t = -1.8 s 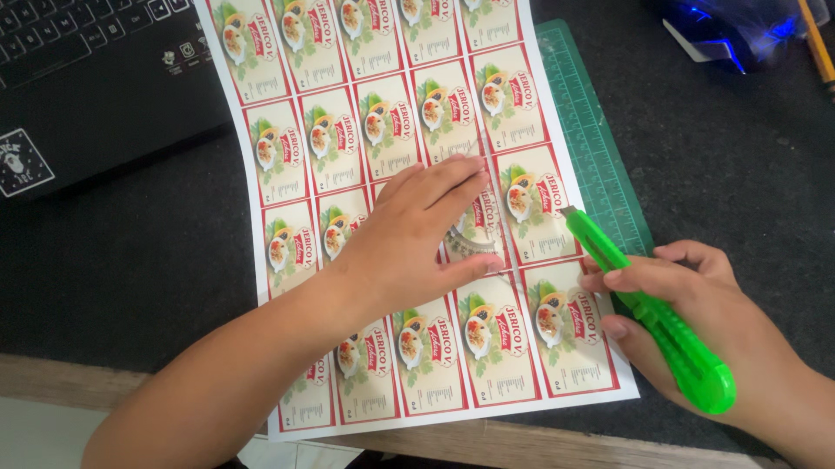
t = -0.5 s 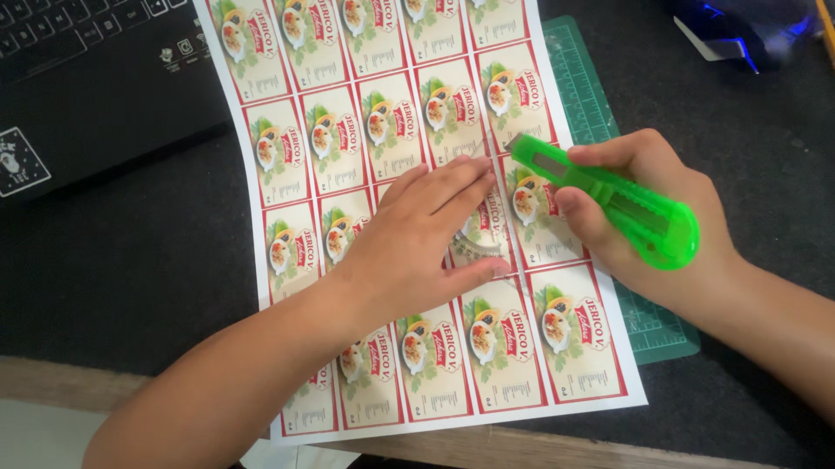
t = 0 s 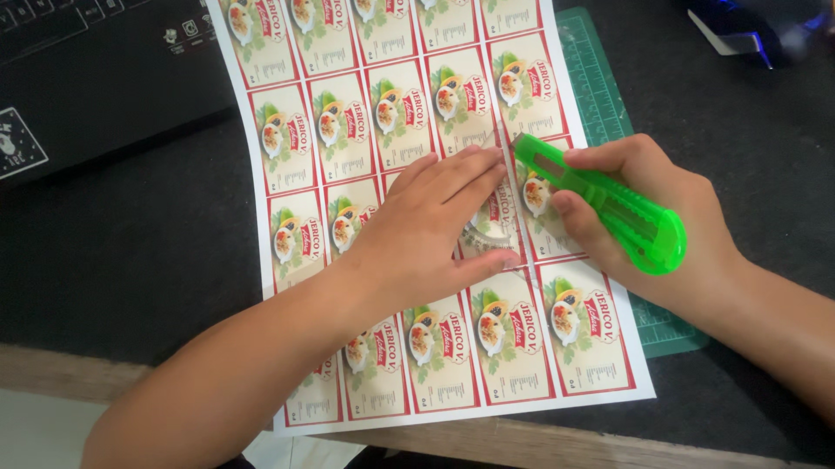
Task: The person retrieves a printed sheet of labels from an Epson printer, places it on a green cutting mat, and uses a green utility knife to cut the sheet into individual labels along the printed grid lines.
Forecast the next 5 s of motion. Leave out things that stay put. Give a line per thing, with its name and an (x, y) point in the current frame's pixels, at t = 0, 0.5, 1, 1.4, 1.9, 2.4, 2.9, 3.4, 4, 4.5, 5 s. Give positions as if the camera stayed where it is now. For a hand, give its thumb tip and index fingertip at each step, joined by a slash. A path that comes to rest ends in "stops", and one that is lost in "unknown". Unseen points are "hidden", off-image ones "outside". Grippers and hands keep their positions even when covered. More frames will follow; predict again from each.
green utility knife: (600, 202) (560, 212) (594, 307) (604, 361) (609, 377) (662, 298) (666, 308) (665, 310) (665, 310) (653, 225) (601, 202)
left hand: (508, 262)/(499, 167) (502, 264)/(493, 170) (505, 265)/(491, 178) (503, 263)/(487, 179) (504, 265)/(487, 178) (499, 266)/(486, 183) (500, 266)/(492, 180) (502, 264)/(492, 179) (500, 262)/(491, 176) stops
right hand: (560, 207)/(584, 163) (526, 219)/(541, 174) (556, 311)/(579, 263) (565, 357)/(590, 316) (568, 372)/(587, 337) (626, 293)/(652, 250) (629, 302)/(650, 255) (626, 302)/(647, 255) (625, 303)/(649, 256) (613, 222)/(628, 175) (567, 201)/(574, 159)

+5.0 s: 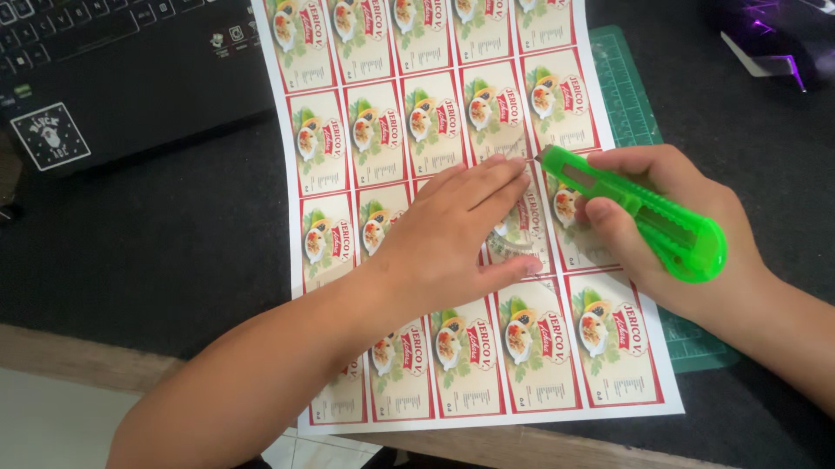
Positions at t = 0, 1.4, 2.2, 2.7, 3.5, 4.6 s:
green utility knife: (631, 211) (643, 369) (624, 280) (643, 284) (665, 282) (670, 287)
printed label sheet: (458, 186) (458, 186) (465, 188) (469, 195) (481, 192) (478, 193)
clear plastic protractor ruler: (515, 227) (514, 226) (511, 229) (456, 244) (473, 248) (476, 246)
left hand: (528, 268)/(521, 175) (529, 262)/(517, 180) (514, 274)/(506, 191) (450, 293)/(451, 219) (496, 285)/(484, 188) (494, 294)/(485, 187)
right hand: (597, 209)/(605, 167) (606, 364)/(613, 309) (591, 338)/(605, 262) (604, 338)/(621, 263) (625, 336)/(635, 257) (631, 338)/(641, 263)

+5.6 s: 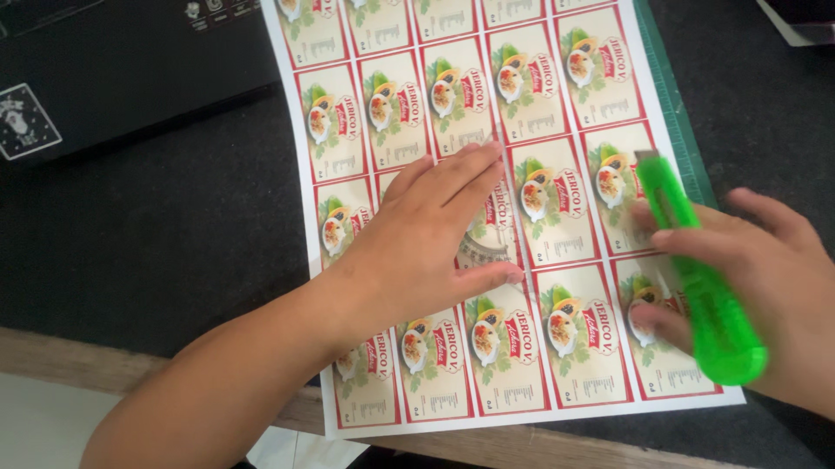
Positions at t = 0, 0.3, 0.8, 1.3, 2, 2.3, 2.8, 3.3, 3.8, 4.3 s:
green utility knife: (699, 268) (677, 208) (615, 208) (600, 208) (564, 257) (583, 313) (603, 368) (603, 370) (676, 323) (679, 300)
right hand: (650, 316)/(672, 237) (634, 223)/(622, 165) (584, 215)/(572, 157) (567, 223)/(559, 155) (539, 276)/(529, 199) (553, 326)/(546, 252) (574, 372)/(566, 303) (575, 372)/(564, 303) (624, 327)/(618, 258) (635, 300)/(632, 233)

